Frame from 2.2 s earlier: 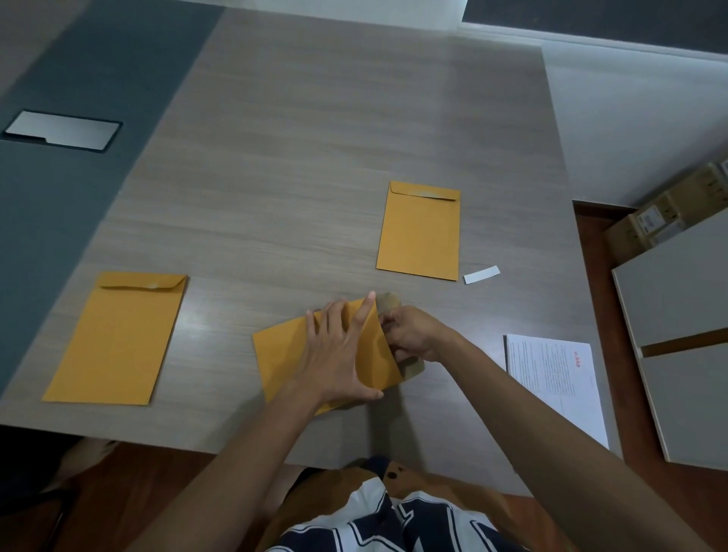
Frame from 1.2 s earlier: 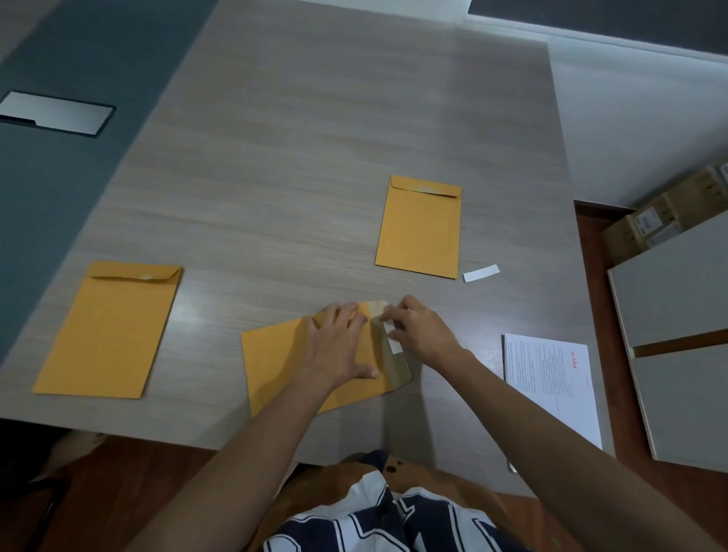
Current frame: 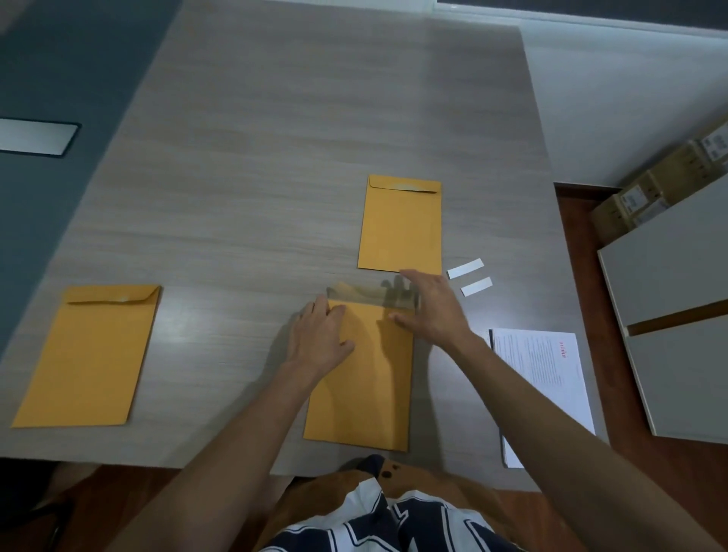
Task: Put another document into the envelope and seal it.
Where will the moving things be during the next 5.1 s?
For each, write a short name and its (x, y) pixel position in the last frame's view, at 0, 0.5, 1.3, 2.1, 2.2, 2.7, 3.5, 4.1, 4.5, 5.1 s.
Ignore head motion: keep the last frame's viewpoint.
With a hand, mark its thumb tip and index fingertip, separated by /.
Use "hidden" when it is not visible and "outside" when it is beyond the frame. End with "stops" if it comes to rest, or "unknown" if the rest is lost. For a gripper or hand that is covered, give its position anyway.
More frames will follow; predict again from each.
yellow envelope: (363, 370) (363, 373) (366, 374) (365, 373) (365, 372) (365, 372) (374, 380) (378, 357) (406, 276) (403, 231)
left hand: (352, 340)/(339, 308) (355, 341)/(347, 306) (338, 339)/(341, 307) (337, 339)/(336, 305) (337, 342)/(338, 306) (334, 341)/(337, 306) (356, 330)/(346, 304) (355, 300)/(352, 293) (375, 222)/(370, 211) (379, 184)/(373, 172)
right hand: (391, 317)/(402, 275) (378, 346)/(374, 321) (421, 344)/(404, 311) (412, 340)/(401, 310) (405, 343)/(400, 307) (397, 342)/(378, 314) (383, 324)/(394, 305) (404, 305)/(420, 301) (430, 219)/(448, 213) (425, 185)/(441, 175)

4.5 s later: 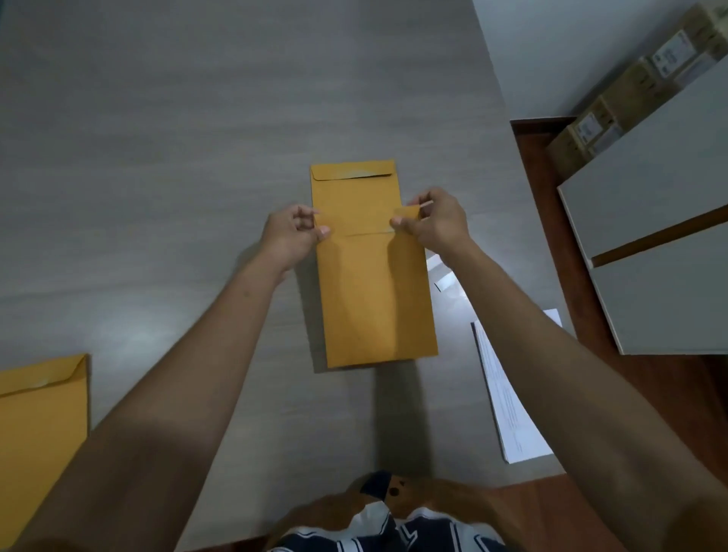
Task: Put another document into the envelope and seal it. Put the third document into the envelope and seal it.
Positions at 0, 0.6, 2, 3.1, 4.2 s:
yellow envelope: (374, 285) (362, 226) stops
yellow envelope: (34, 438) (34, 438) (34, 438) (87, 410) (281, 401)
left hand: (327, 230)/(319, 218) (324, 176)/(315, 163) (302, 223)/(292, 204) (44, 496)/outside (305, 427)/(283, 387)
right hand: (391, 219)/(410, 208) (377, 169)/(394, 153) (356, 219)/(347, 187) (79, 371)/(58, 349) (355, 346)/(356, 342)

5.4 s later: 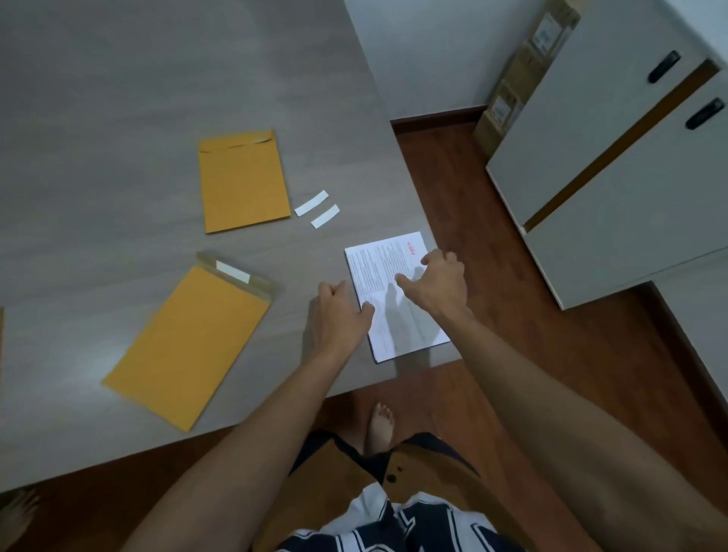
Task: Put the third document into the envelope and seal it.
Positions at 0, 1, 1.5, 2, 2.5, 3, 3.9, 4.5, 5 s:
printed white document: (397, 296) (410, 293) (412, 293) (410, 294) (413, 293) (408, 294) (411, 294) (402, 290) (253, 263)
left hand: (367, 301)/(351, 295) (377, 290)/(363, 285) (385, 289)/(364, 270) (388, 289)/(364, 274) (394, 294)/(365, 264) (383, 290)/(364, 273) (385, 282)/(339, 246) (370, 264)/(364, 259) (240, 264)/(236, 253)
right hand: (398, 272)/(425, 260) (403, 288)/(433, 266) (402, 287)/(432, 265) (402, 288)/(432, 265) (403, 289)/(432, 265) (403, 288)/(432, 266) (403, 289)/(432, 267) (399, 280)/(426, 260) (302, 266)/(315, 259)

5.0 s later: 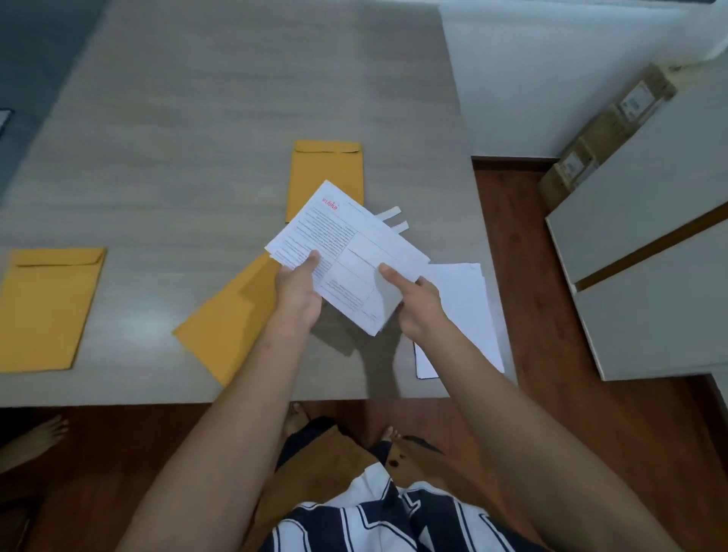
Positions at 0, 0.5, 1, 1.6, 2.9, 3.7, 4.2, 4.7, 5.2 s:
yellow envelope: (237, 319) (237, 319) (237, 319) (237, 319) (250, 313) (252, 311) (244, 303) (247, 292) (250, 284)
printed white document: (347, 256) (278, 257) (281, 274) (310, 253) (330, 247) (326, 246) (325, 253) (316, 260) (316, 259)
left hand: (322, 257)/(319, 246) (240, 269)/(234, 250) (247, 293)/(242, 275) (258, 270)/(252, 249) (293, 309)/(286, 253) (293, 310)/(289, 254) (310, 321)/(280, 238) (308, 319)/(291, 233) (309, 314)/(293, 226)
right hand: (378, 270)/(387, 267) (310, 258)/(319, 247) (301, 287)/(310, 273) (323, 267)/(339, 256) (349, 249)/(349, 237) (342, 244)/(341, 234) (346, 249)/(343, 238) (333, 259)/(329, 248) (329, 245)/(324, 240)

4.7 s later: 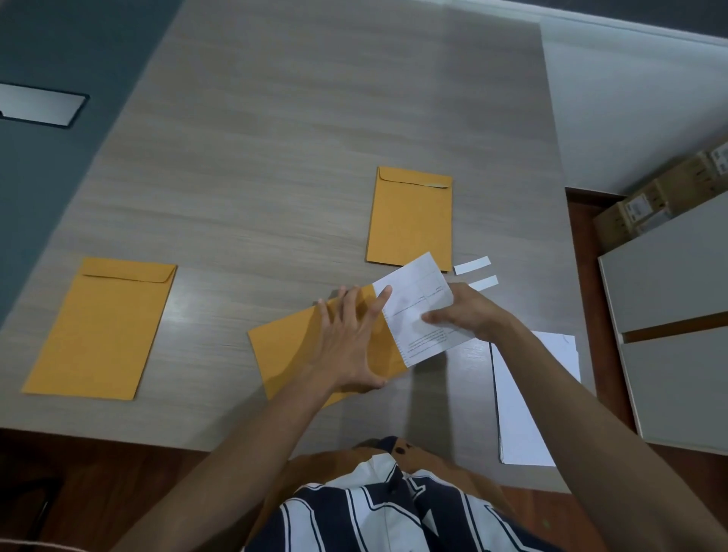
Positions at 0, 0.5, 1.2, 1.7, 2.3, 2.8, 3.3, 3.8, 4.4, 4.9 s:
yellow envelope: (330, 346) (336, 340) (355, 332) (331, 342) (330, 351) (336, 351) (363, 354) (369, 365) stops
white adhesive backing strip: hidden hidden hidden (390, 298) (384, 298) (400, 285) (482, 282) stops
left hand: (390, 382)/(384, 286) (393, 378)/(390, 280) (411, 375)/(415, 273) (391, 351)/(367, 285) (384, 352)/(366, 301) (385, 344)/(363, 299) (370, 314)/(363, 286) (365, 325)/(354, 273) (338, 336)/(341, 315) (342, 341)/(342, 305)
right hand: (423, 318)/(417, 303) (424, 304)/(416, 295) (414, 314)/(404, 314) (409, 308)/(407, 304) (388, 304)/(379, 277) (416, 276)/(412, 274) (499, 285)/(509, 279) (399, 313)/(395, 277) (377, 341)/(365, 304) (435, 347)/(417, 311)

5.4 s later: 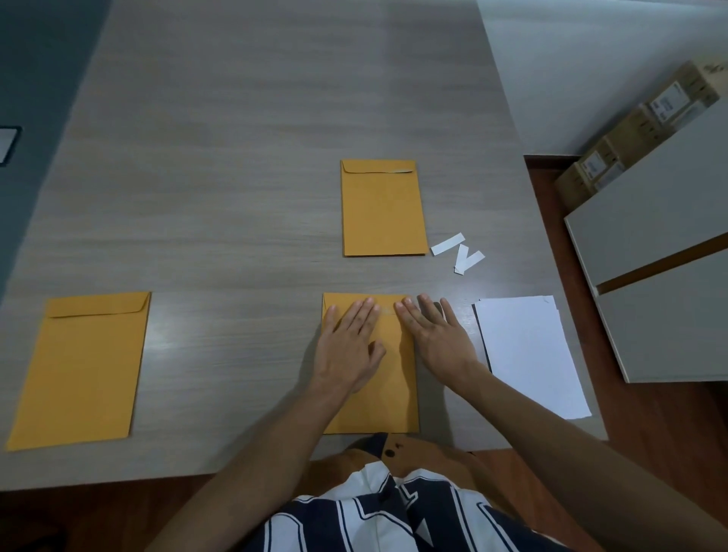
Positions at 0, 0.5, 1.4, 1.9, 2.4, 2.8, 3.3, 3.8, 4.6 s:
yellow envelope: (370, 362) (368, 364) (371, 339) (383, 228) (382, 210) stops
left hand: (379, 339)/(372, 305) (337, 332)/(332, 303) (341, 286)/(333, 277) (354, 182)/(347, 168) (352, 166)/(345, 156) (365, 181)/(372, 163) (372, 189)/(370, 165) (374, 191)/(366, 168) (312, 232)/(300, 204)
right hand: (417, 331)/(402, 298) (417, 330)/(399, 297) (389, 288)/(402, 274) (400, 181)/(410, 171) (396, 167)/(402, 156) (402, 173)/(394, 167) (402, 182)/(396, 161) (398, 187)/(395, 161) (360, 226)/(356, 199)

